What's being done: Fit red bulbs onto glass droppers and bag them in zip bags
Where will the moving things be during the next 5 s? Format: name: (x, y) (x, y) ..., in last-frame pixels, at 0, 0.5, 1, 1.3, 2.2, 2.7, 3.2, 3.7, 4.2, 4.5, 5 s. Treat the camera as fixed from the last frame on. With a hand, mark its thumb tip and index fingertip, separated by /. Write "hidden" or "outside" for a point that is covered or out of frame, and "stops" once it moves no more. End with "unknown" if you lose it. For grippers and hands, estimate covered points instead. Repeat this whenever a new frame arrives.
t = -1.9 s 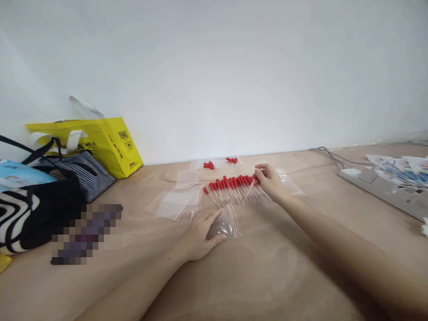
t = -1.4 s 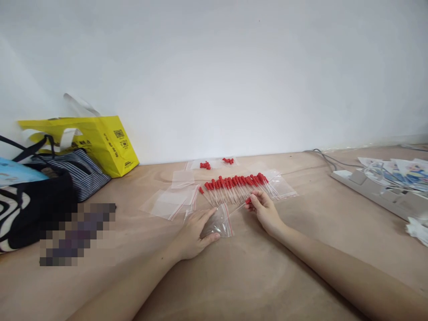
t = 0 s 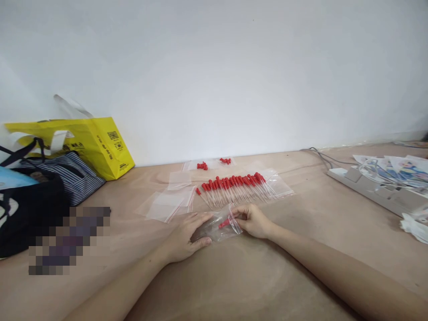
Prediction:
glass dropper with red bulb: hidden hidden hidden (244, 180) (228, 221) (218, 230) hidden hidden hidden hidden hidden
glass dropper with red bulb: hidden hidden hidden hidden hidden hidden hidden hidden (253, 198) (250, 206) (227, 223)
right hand: (230, 223)/(227, 223) (234, 186)/(233, 187) (216, 176)/(219, 178) (247, 164)/(246, 165) (241, 212)/(240, 212) (232, 226)/(235, 221) (238, 194)/(239, 194) (232, 175)/(233, 177) (262, 178)/(262, 182) (258, 189)/(259, 193) (239, 218)/(238, 215)

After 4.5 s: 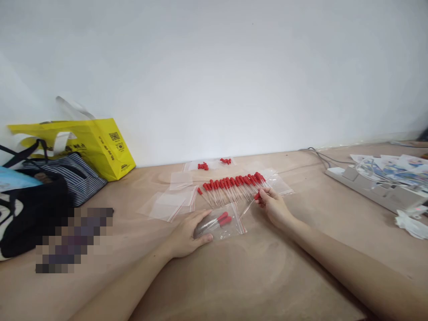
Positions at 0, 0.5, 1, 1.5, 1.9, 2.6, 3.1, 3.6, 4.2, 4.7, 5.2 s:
glass dropper with red bulb: (250, 205) (229, 221) (217, 225) hidden hidden hidden hidden hidden hidden hidden hidden
glass dropper with red bulb: hidden hidden hidden hidden (238, 188) (246, 204) (227, 221) (217, 225) hidden hidden hidden
glass dropper with red bulb: hidden hidden hidden hidden hidden hidden hidden hidden hidden (244, 189) (243, 212)
right hand: (258, 188)/(259, 192) (240, 217)/(239, 214) (232, 221)/(235, 222) (232, 179)/(233, 179) (236, 173)/(235, 173) (252, 189)/(256, 189) (238, 220)/(237, 217) (232, 222)/(234, 220) (206, 181)/(211, 181) (250, 170)/(250, 174) (251, 197)/(255, 201)

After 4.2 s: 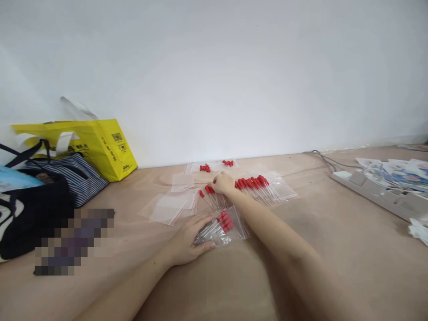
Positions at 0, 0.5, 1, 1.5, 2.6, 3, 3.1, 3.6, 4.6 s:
clear zip bag: (221, 228) (223, 227) (223, 226) (222, 227) (213, 226) (212, 223) (211, 218) (209, 218) (207, 214)
glass dropper with red bulb: hidden (248, 192) (247, 216) (228, 230) hidden hidden hidden hidden hidden
left hand: (215, 244)/(217, 218) (214, 243)/(217, 218) (215, 241)/(218, 216) (214, 242)/(218, 217) (191, 216)/(202, 214) (207, 243)/(218, 227) (204, 235)/(217, 224) (207, 242)/(215, 228) (203, 227)/(205, 229)
right hand: (209, 183)/(213, 183) (254, 173)/(254, 177) (256, 201)/(259, 205) (240, 227)/(236, 227) (238, 228)/(228, 221) (232, 226)/(222, 224) (232, 223)/(222, 223) (224, 220)/(225, 219) (222, 222)/(226, 225)

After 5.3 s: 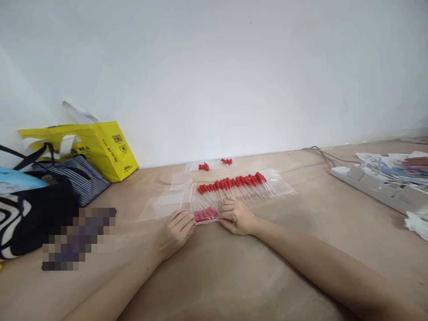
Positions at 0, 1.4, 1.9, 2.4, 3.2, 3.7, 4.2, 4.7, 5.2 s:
clear zip bag: (204, 210) (193, 217) (195, 212) (186, 207) (187, 196) stops
clear zip bag: (169, 206) (168, 199) (169, 191) (164, 184) (181, 233) (192, 235) (193, 236) (199, 234) (217, 231)
glass dropper with red bulb: hidden hidden hidden hidden hidden hidden (232, 186) (233, 210) (232, 226)
left hand: (196, 221)/(198, 225) (175, 197)/(178, 193) (191, 207)/(195, 197) (165, 190)/(164, 185) (199, 236)/(192, 250) (216, 259)/(215, 214) (218, 255)/(210, 213) (224, 252)/(215, 210) (243, 248)/(231, 207)
right hand: (219, 220)/(220, 224) (198, 219)/(194, 219) (202, 203)/(205, 204) (194, 219)/(193, 217) (234, 197)/(232, 198) (216, 182)/(219, 181) (230, 174)/(232, 174) (243, 193)/(247, 195) (239, 224)/(239, 218)

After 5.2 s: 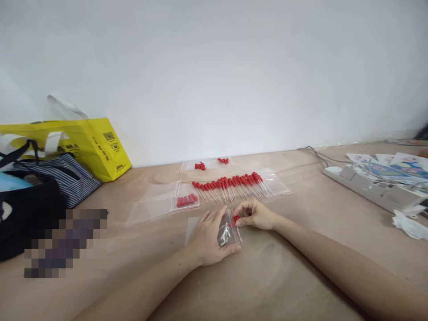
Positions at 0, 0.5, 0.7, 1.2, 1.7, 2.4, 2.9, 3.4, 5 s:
glass dropper with red bulb: (228, 226) (221, 233) (217, 233) (211, 235) (208, 237) (209, 235) (210, 234) (209, 235) hidden
glass dropper with red bulb: hidden hidden hidden hidden hidden (240, 194) (239, 211) (219, 231) hidden
left hand: (240, 249)/(228, 208) (203, 253)/(208, 221) (206, 253)/(211, 221) (203, 254)/(210, 220) (197, 259)/(203, 224) (199, 256)/(204, 222) (199, 255)/(203, 221) (200, 254)/(204, 221) (193, 252)/(201, 225)
right hand: (236, 225)/(235, 218) (232, 228)/(236, 224) (228, 227)/(231, 221) (225, 215)/(228, 211) (199, 185)/(201, 186) (247, 174)/(250, 178) (248, 193)/(250, 199) (230, 230)/(231, 222) (204, 190)/(202, 180)

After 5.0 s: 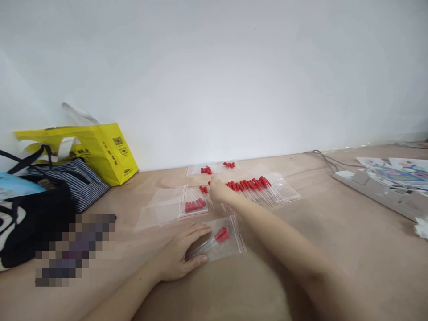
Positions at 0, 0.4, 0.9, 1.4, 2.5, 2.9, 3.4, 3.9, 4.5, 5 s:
clear zip bag: (217, 241) (222, 237) (222, 236) (222, 237) (219, 236) (217, 236) (220, 235) stops
glass dropper with red bulb: hidden (259, 206) (242, 223) (233, 241) hidden hidden hidden hidden hidden hidden
glass dropper with red bulb: hidden hidden hidden hidden hidden hidden (243, 192) (253, 209) (253, 212) (252, 216)
left hand: (204, 259)/(211, 230) (213, 253)/(217, 228) (213, 254)/(216, 226) (215, 254)/(217, 226) (208, 257)/(215, 230) (209, 260)/(215, 232) (211, 256)/(216, 230) (211, 254)/(217, 227) stops
right hand: (212, 194)/(210, 183) (261, 198)/(260, 188) (246, 218)/(246, 212) (247, 238)/(241, 239) (206, 188)/(206, 189) (196, 187)/(199, 184) (244, 175)/(246, 179) (259, 191)/(262, 196) (258, 195)/(262, 200) (258, 207)/(260, 207)

